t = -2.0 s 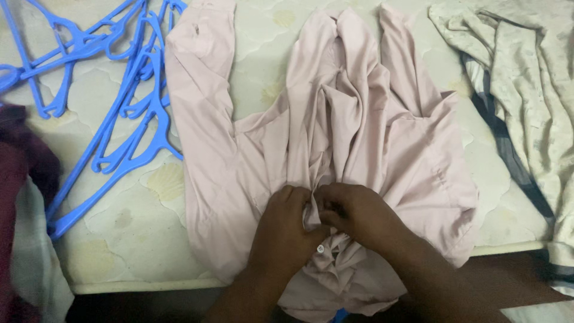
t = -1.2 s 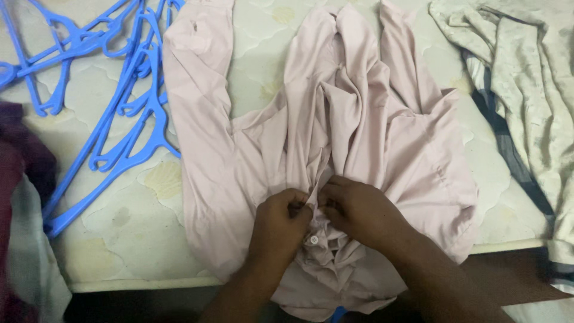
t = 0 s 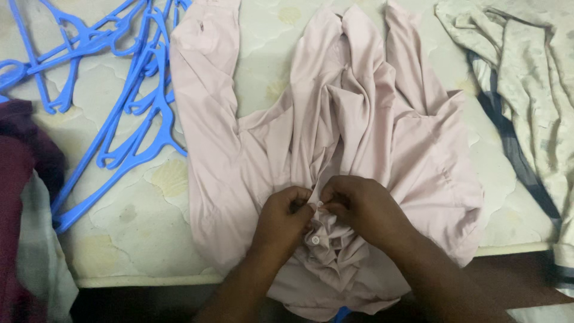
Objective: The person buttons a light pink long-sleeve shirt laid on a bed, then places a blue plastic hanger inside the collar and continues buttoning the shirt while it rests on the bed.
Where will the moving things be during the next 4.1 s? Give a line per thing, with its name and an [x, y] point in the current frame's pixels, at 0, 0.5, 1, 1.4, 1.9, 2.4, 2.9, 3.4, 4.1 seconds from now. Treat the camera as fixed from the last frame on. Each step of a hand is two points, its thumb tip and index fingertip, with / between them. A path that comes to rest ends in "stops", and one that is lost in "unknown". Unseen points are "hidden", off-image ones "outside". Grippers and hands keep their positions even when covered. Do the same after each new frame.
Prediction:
left hand: [313, 207]/[318, 204] [315, 201]/[317, 205] [310, 207]/[313, 199] [314, 205]/[316, 198] [312, 198]/[314, 201] [313, 201]/[315, 205] [310, 205]/[316, 199] [315, 209]/[316, 201] [302, 199]/[304, 181]
right hand: [328, 208]/[328, 200] [327, 207]/[325, 200] [320, 209]/[325, 197] [323, 206]/[322, 194] [324, 206]/[323, 199] [324, 208]/[322, 201] [327, 206]/[322, 197] [327, 199]/[325, 194] [334, 196]/[337, 188]

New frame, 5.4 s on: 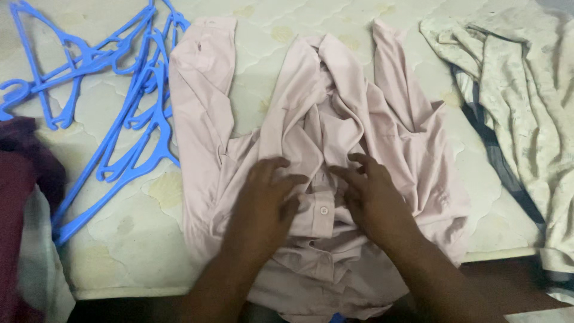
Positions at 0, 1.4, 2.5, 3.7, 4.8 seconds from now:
left hand: [301, 201]/[305, 180] [312, 235]/[309, 221] [296, 191]/[293, 193] [289, 194]/[289, 192] [317, 161]/[323, 160]
right hand: [343, 193]/[336, 169] [339, 225]/[342, 215] [355, 171]/[350, 174] [368, 178]/[365, 175] [333, 194]/[336, 181]

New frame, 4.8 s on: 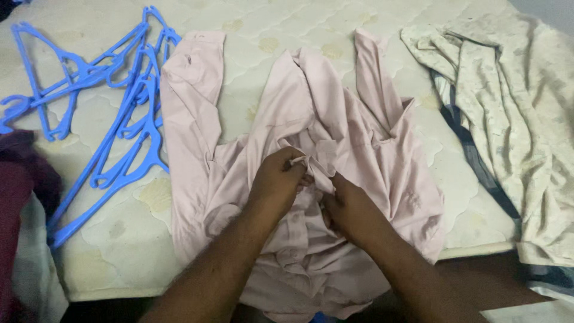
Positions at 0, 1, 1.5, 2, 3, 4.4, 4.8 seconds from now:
light pink long-sleeve shirt: [309, 186] [304, 181] [308, 171] [309, 176] [327, 180] stops
left hand: [304, 164]/[309, 164] [225, 149]/[199, 126] [209, 128]/[188, 112] [185, 120]/[187, 110] [237, 173]/[255, 186] [268, 212]/[278, 209] [275, 211]/[284, 210]
right hand: [319, 195]/[323, 184] [338, 105]/[330, 103] [309, 112]/[319, 86] [292, 207]/[288, 178] [298, 225]/[287, 215] [302, 197]/[300, 180] [286, 212]/[286, 201]

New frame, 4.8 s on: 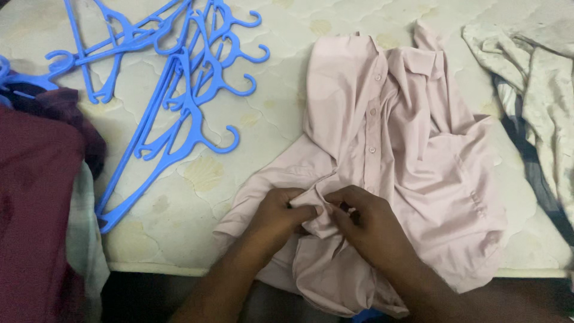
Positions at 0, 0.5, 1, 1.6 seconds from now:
left hand: [318, 209]/[324, 209] [303, 175]/[317, 169] [339, 212]/[338, 189] [243, 148]/[247, 139]
right hand: [329, 212]/[328, 200] [344, 198]/[331, 199] [339, 210]/[331, 193] [323, 249]/[319, 186]

